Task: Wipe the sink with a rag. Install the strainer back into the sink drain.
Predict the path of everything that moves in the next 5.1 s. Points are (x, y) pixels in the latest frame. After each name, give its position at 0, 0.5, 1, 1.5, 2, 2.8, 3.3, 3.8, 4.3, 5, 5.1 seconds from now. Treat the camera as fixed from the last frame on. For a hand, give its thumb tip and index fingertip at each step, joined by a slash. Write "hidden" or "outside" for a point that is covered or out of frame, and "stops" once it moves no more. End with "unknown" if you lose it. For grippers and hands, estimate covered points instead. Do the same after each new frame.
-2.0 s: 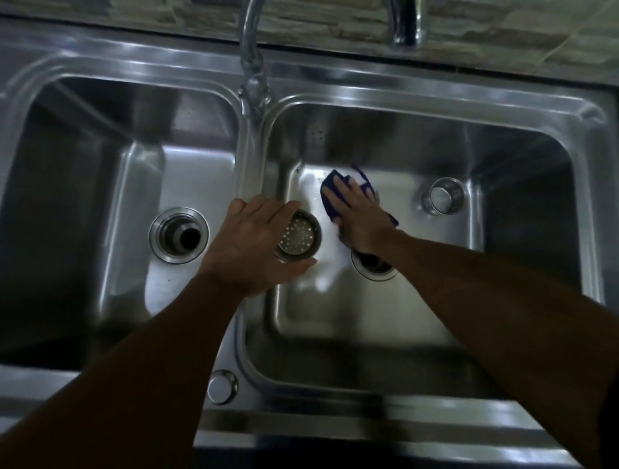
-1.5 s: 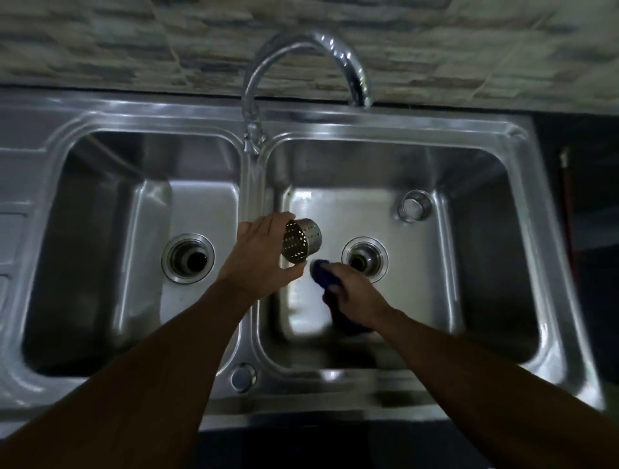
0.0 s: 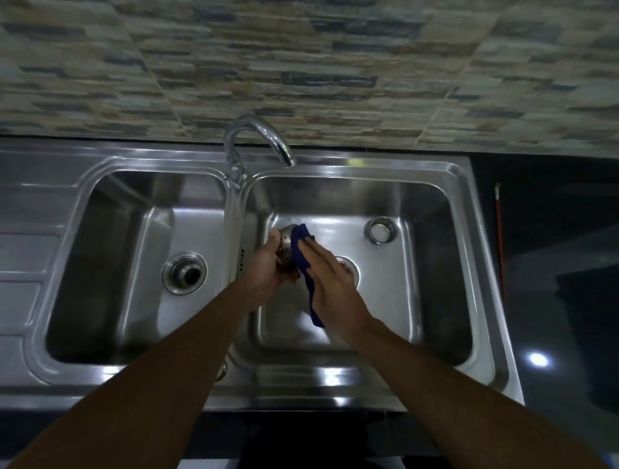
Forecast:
blue rag: (306, 261) (338, 307) (330, 310) (327, 315) (324, 335) (428, 308) (566, 324) (548, 333) (552, 339) stops
metal sink strainer basket: (288, 246) (305, 253) (305, 241) stops
left hand: (277, 229)/(303, 244) (314, 250)/(310, 235) (312, 257)/(301, 223) (288, 261)/(293, 240) (302, 320)/(306, 311) (427, 312)/(437, 311) (583, 362)/(588, 339) (528, 371)/(536, 343) (403, 309)/(405, 278) (255, 265)/(250, 238) (256, 264)/(250, 237)
right hand: (315, 277)/(305, 243) (335, 292)/(330, 268) (335, 301)/(328, 283) (332, 305)/(321, 293) (301, 347)/(318, 312) (469, 322)/(459, 303) outside/(601, 340) (556, 355)/(567, 325) (490, 328)/(491, 289) (363, 265)/(363, 233) (362, 257)/(365, 229)

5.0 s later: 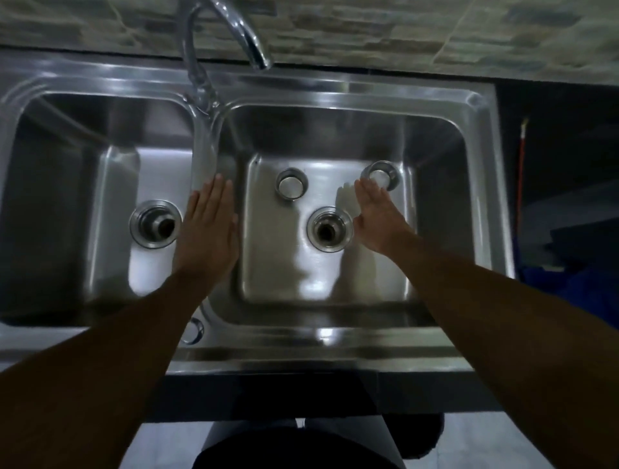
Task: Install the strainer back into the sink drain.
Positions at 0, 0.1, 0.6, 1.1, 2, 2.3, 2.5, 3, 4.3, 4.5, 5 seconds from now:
metal sink strainer basket: (291, 185) (291, 185) (291, 185) (291, 185) (291, 185) (291, 185) (291, 185) (285, 187) (136, 222) (139, 222) (143, 226)
metal sink strainer basket: (380, 177) (380, 177) (377, 175) (332, 219) (326, 229) stops
left hand: (231, 216)/(224, 183) (232, 215)/(225, 182) (232, 215)/(226, 184) (231, 218)/(225, 183) (238, 214)/(227, 187) (235, 214)/(227, 188) (231, 214)/(226, 187) (229, 215)/(223, 183) (2, 244)/outside stops
right hand: (359, 217)/(361, 180) (358, 208)/(362, 175) (367, 183)/(379, 162) (323, 234)/(332, 199) (314, 242)/(324, 214) (315, 241)/(321, 220) (291, 216)/(301, 187) (279, 201)/(282, 166) (133, 242)/(118, 202) (137, 243)/(124, 203) (140, 250)/(139, 206)

